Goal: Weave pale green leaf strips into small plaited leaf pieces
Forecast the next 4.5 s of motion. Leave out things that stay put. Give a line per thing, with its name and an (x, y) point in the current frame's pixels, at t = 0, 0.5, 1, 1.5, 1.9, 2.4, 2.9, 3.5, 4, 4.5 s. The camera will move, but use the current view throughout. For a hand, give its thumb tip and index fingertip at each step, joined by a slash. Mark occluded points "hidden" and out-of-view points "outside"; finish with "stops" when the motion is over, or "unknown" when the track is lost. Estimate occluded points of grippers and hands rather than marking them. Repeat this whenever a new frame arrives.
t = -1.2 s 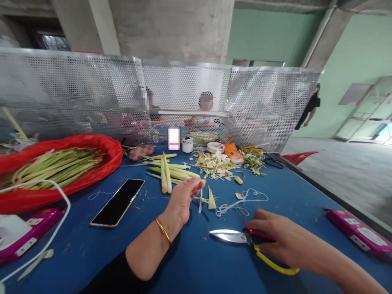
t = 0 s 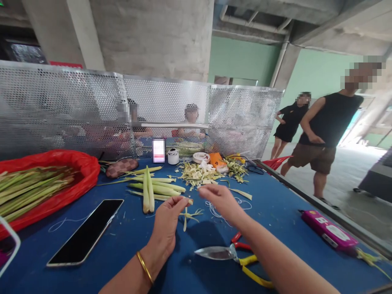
cross-shaped plaited leaf piece: (187, 216) (187, 216) (187, 216) (187, 216) (187, 217) (186, 200) (191, 205) (190, 204) (192, 205) (194, 202)
tiny pale leaf snippet: (190, 201) (188, 198) (189, 199) (208, 187) (200, 192) (201, 191) (194, 200) (195, 194) (194, 201) hidden
left hand: (190, 198)/(188, 200) (190, 199)/(186, 199) (190, 200)/(186, 200) (186, 198)/(184, 206) (187, 218)/(187, 212) (185, 201)/(186, 204) (191, 206)/(193, 207) (192, 205)/(192, 204) (192, 205)/(193, 204) (194, 210)/(194, 198)
right hand: (200, 190)/(198, 195) (188, 199)/(186, 200) (189, 202)/(188, 203) (205, 188)/(207, 190) (200, 194)/(202, 198) (202, 191)/(203, 194) (194, 201)/(196, 202) (198, 196)/(201, 196) (197, 199)/(198, 202) (195, 200)/(197, 203)

